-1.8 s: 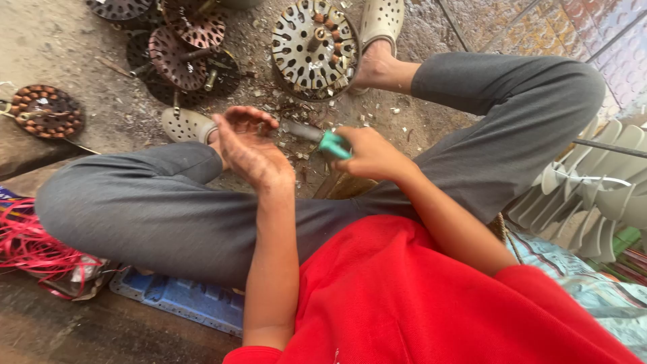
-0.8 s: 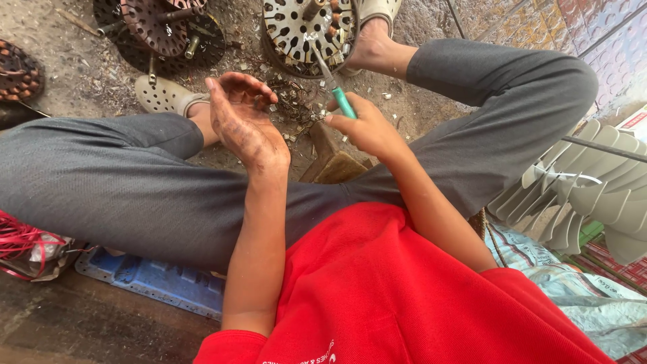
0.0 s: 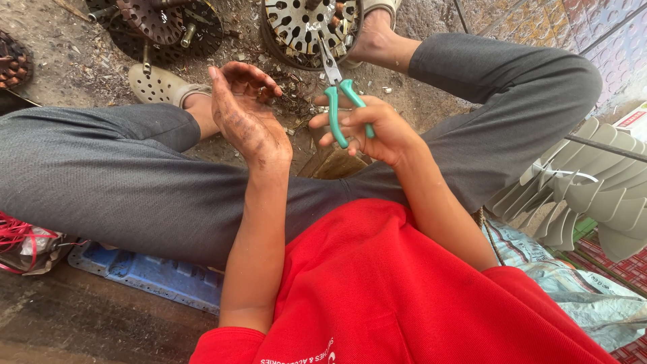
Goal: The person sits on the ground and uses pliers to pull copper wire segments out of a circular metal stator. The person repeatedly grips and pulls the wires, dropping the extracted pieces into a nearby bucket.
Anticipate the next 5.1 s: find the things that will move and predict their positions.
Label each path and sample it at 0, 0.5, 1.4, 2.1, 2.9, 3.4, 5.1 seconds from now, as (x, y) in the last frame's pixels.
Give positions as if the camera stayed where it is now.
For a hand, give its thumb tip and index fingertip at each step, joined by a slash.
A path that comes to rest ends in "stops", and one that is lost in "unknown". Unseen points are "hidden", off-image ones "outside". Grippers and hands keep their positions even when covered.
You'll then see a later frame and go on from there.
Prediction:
green-handled needle-nose pliers: (337, 85) (349, 78) (341, 79) (333, 63) (354, 73) (366, 47) hidden
left hand: (209, 73)/(243, 69) (211, 72)/(246, 69) (293, 57)/(282, 25) (304, 80)/(301, 32) (302, 86)/(302, 27) (304, 85)/(307, 28) (329, 48)/outside
right hand: (344, 119)/(319, 99) (362, 108)/(328, 92) (336, 110)/(345, 62) (341, 72)/(333, 49) (339, 108)/(355, 62) (383, 28)/(347, 38) (370, 42)/(378, 48)

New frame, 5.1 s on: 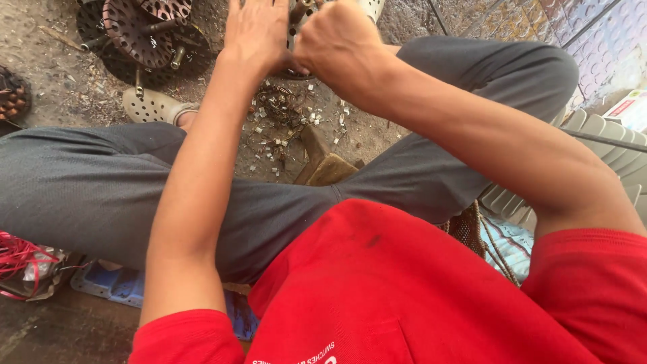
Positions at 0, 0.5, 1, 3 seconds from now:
green-handled needle-nose pliers: hidden (372, 69) (345, 76) (365, 51)
right hand: (333, 49)/(341, 53) (376, 111)/(352, 74) (347, 89)/(335, 83) (371, 55)/(364, 40)

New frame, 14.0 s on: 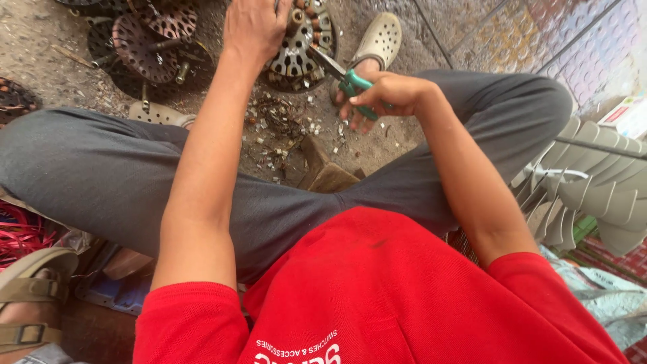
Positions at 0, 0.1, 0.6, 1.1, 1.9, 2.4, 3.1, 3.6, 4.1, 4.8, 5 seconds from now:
green-handled needle-nose pliers: (348, 78) (349, 76) (352, 71) (348, 76) (339, 84) (345, 76) (330, 104) (334, 98) (348, 78) (353, 76) (348, 79)
right hand: (358, 101)/(345, 98) (355, 98)/(344, 100) (357, 84)/(368, 81) (350, 99)/(341, 93) (344, 115)/(345, 87) (353, 100)/(364, 85) (344, 128)/(325, 101) (351, 129)/(328, 100) (362, 99)/(338, 83) (365, 97)/(366, 69) (357, 107)/(352, 85)

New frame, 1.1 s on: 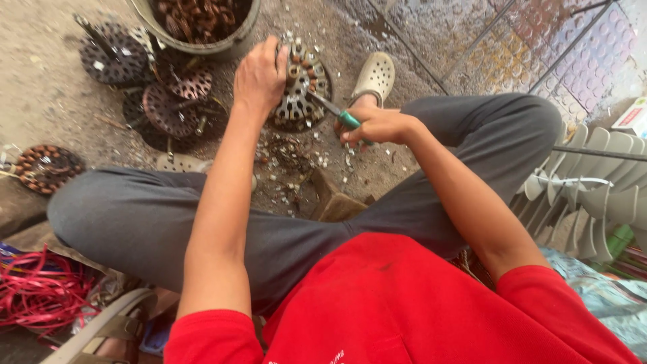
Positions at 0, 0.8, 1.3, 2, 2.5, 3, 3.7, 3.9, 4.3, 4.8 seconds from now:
green-handled needle-nose pliers: (342, 115) (336, 123) (340, 116) (328, 142) (331, 136) (341, 118) (347, 115) (344, 117) (341, 124) (349, 109)
right hand: (346, 135)/(339, 131) (343, 149)/(342, 125) (351, 135)/(359, 121) (343, 161)/(324, 140) (350, 161)/(327, 138) (356, 134)/(334, 123) (362, 131)/(358, 107) (355, 141)/(348, 122) (363, 143)/(328, 144) (359, 129)/(363, 120)

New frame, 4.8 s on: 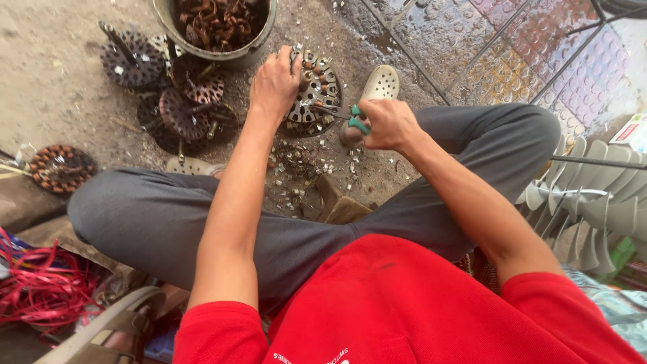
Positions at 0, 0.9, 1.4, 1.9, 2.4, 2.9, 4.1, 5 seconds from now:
green-handled needle-nose pliers: (352, 115) hidden hidden (344, 136) (349, 127) (354, 119) (348, 126) (356, 115)
left hand: (299, 59)/(288, 61) (291, 72)/(280, 73) (289, 74)/(281, 83) (308, 81)/(289, 76) (315, 85)/(293, 91) (311, 76)/(291, 83) (303, 73)/(290, 81) (302, 65)/(285, 66)

